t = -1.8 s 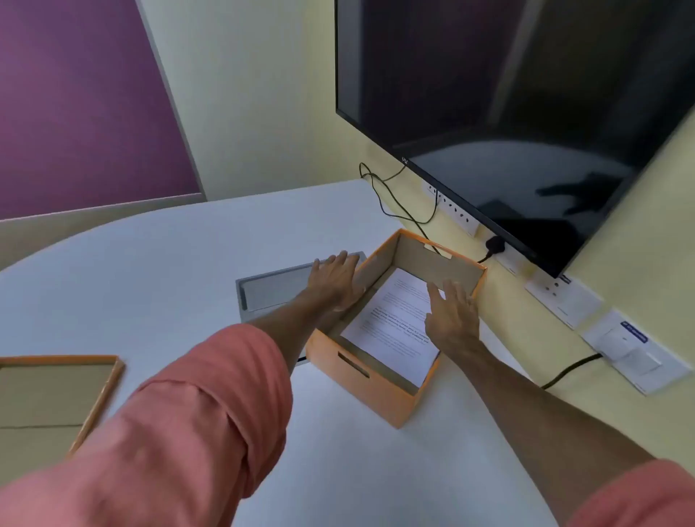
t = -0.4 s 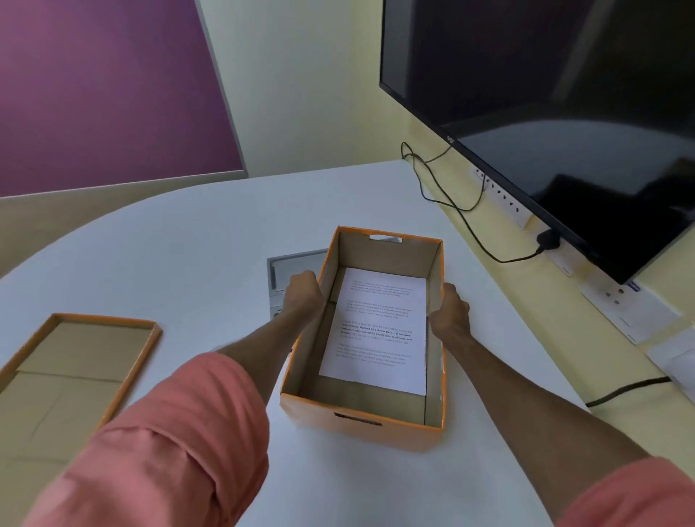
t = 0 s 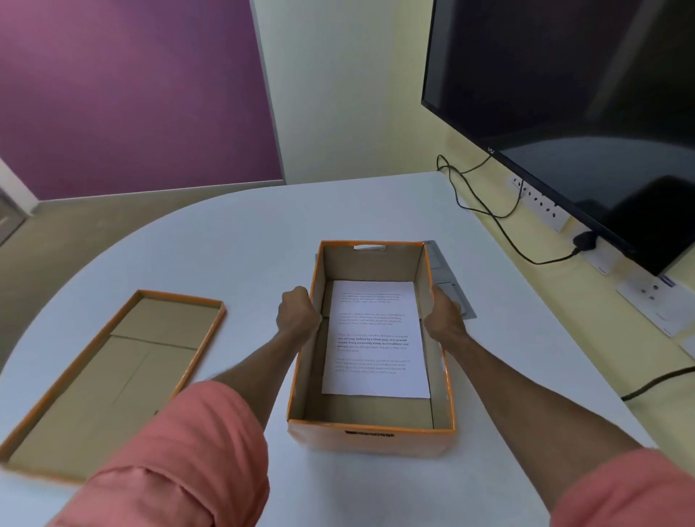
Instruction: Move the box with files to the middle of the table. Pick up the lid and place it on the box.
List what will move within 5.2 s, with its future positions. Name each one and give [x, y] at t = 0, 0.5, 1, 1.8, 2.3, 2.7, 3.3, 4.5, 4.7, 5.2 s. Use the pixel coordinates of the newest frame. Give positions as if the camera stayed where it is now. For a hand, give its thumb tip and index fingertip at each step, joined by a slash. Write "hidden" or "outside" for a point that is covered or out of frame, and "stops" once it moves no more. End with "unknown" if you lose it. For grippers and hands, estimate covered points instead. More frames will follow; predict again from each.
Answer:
orange cardboard box: [372, 342] [359, 374] [372, 401] [374, 382] stops
orange box lid: [119, 375] [119, 375] [119, 375] [119, 375] [119, 375] [119, 375] [119, 375] [132, 386] [139, 369] [218, 336]
left hand: [303, 318]/[306, 311] [274, 359]/[272, 353] [286, 399]/[281, 400] [287, 387]/[268, 371] [213, 382]/[189, 351] [110, 378]/[93, 352] [64, 387]/[53, 363] [57, 407]/[58, 394] [54, 395]/[50, 379] [127, 356]/[130, 335]
right hand: [435, 322]/[435, 294] [413, 364]/[416, 324] [426, 391]/[426, 359] [383, 365]/[400, 338] [264, 361]/[286, 316] [159, 364]/[185, 319] [141, 391]/[157, 356] [211, 372]/[207, 368] [224, 357]/[225, 347] [299, 321]/[298, 319]

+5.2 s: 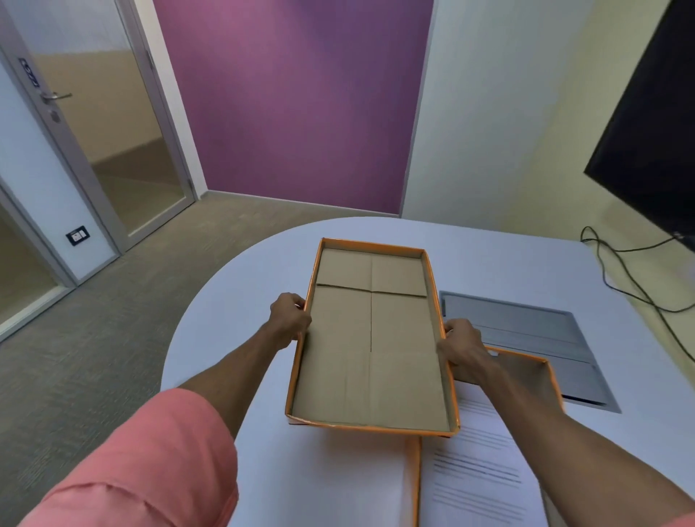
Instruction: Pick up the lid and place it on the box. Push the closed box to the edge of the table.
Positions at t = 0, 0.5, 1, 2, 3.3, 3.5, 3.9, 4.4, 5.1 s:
orange box lid: [371, 335] [450, 364] [506, 373] [521, 333] [498, 429] [500, 436] [498, 456] [502, 478] [498, 480]
left hand: [304, 326]/[305, 310] [389, 323]/[385, 313] [468, 281]/[449, 284] [450, 286]/[422, 294] [425, 365]/[430, 382] [428, 371]/[431, 385] [421, 393]/[427, 406] [436, 423]/[422, 422] [450, 436]/[417, 431]
right hand: [443, 346]/[440, 345] [533, 399]/[527, 398] [536, 343]/[555, 359] [607, 254]/[601, 268] [572, 410]/[569, 427] [571, 419]/[570, 433] [566, 436]/[569, 451] [575, 466]/[587, 466] [564, 485]/[593, 469]

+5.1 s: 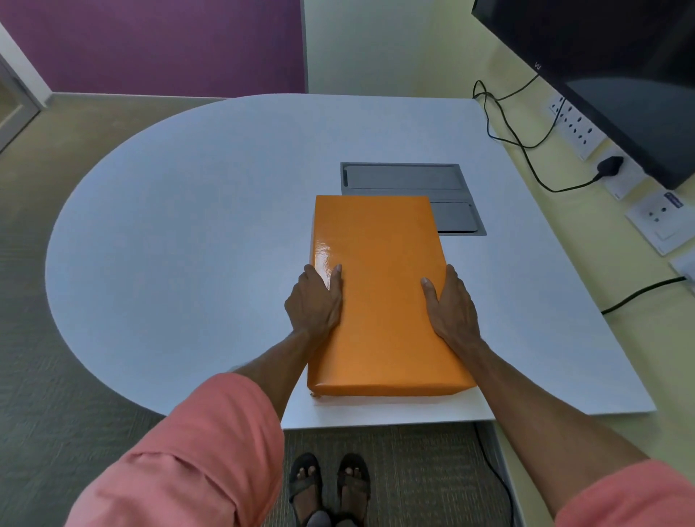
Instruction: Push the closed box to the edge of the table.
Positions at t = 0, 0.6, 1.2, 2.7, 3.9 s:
orange cardboard box: [382, 321] [382, 321] [382, 321] [434, 303] [542, 318]
orange box lid: [382, 293] [384, 294] [384, 294] [447, 288] [585, 307]
left hand: [337, 267]/[314, 274] [361, 244]/[340, 216] [371, 249]/[356, 222] [404, 256]/[377, 257] [544, 275]/[511, 273]
right hand: [426, 280]/[450, 266] [392, 244]/[416, 220] [377, 242]/[393, 221] [487, 267]/[501, 266] [643, 285]/[647, 278]

